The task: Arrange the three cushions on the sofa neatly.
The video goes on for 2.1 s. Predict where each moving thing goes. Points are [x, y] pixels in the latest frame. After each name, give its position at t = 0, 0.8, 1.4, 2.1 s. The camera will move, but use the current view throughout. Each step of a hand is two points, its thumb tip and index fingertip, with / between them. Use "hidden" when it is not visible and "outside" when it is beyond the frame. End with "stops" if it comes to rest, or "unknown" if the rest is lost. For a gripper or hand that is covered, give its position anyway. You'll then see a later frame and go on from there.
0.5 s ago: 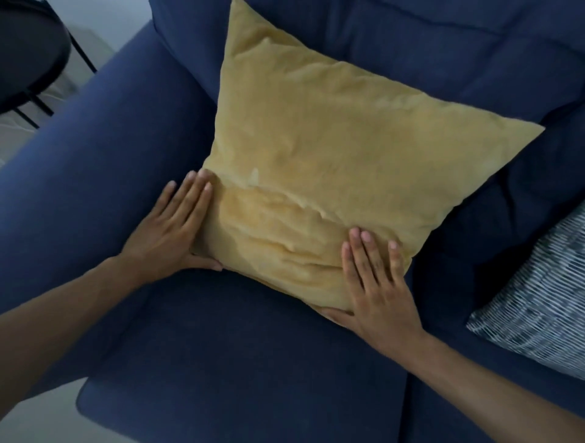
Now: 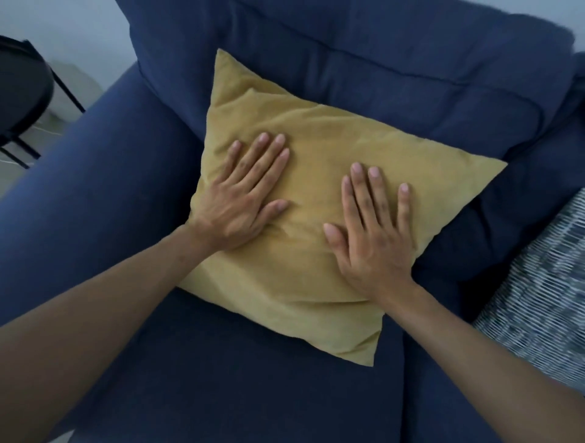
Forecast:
yellow cushion: [311, 210] [312, 209] [318, 206] [323, 207]
left hand: [285, 198]/[282, 148] [267, 150]/[278, 102] [255, 61]/[242, 68] [348, 157]/[356, 122]
right hand: [332, 221]/[357, 175] [370, 170]/[391, 133] [441, 136]/[428, 140] [339, 189]/[352, 147]

